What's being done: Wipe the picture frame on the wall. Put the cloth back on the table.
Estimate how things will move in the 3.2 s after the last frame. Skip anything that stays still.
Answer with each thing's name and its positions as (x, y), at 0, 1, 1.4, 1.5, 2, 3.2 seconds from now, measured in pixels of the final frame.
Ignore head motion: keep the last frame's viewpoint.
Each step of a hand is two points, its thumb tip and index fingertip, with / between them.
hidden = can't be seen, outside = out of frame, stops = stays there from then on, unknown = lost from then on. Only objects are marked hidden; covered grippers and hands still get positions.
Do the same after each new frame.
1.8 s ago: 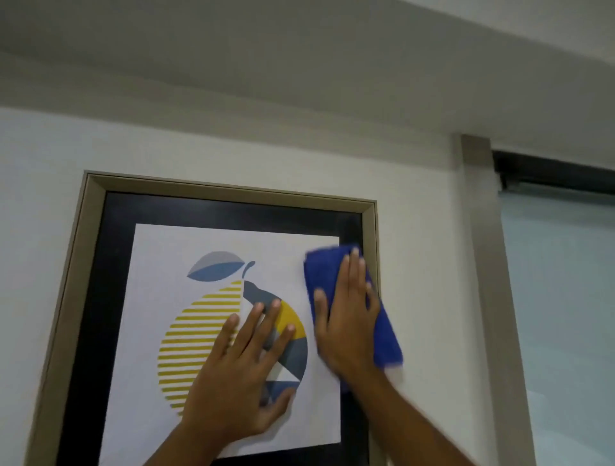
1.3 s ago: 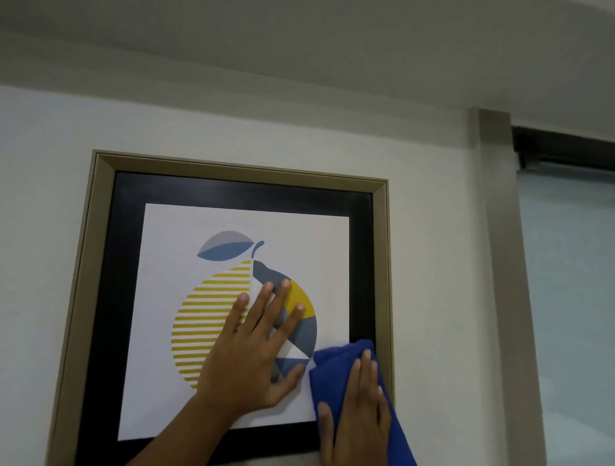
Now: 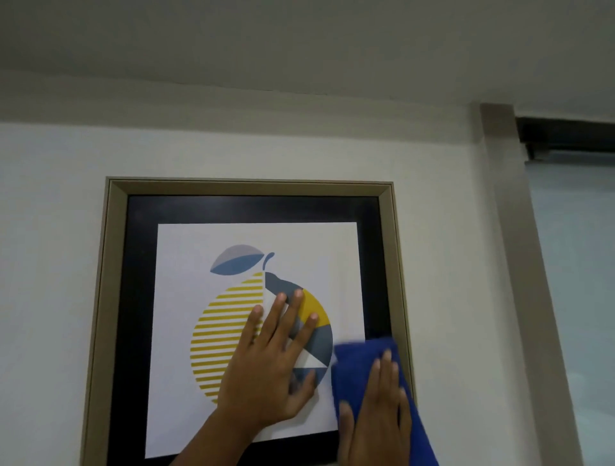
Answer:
blue cloth: (379, 405) (371, 285) (381, 394) (385, 416) (386, 376) hidden
right hand: (343, 383)/(376, 339) (341, 264)/(370, 234) (346, 382)/(374, 345) (347, 398)/(374, 358) (363, 385)/(372, 341) unknown

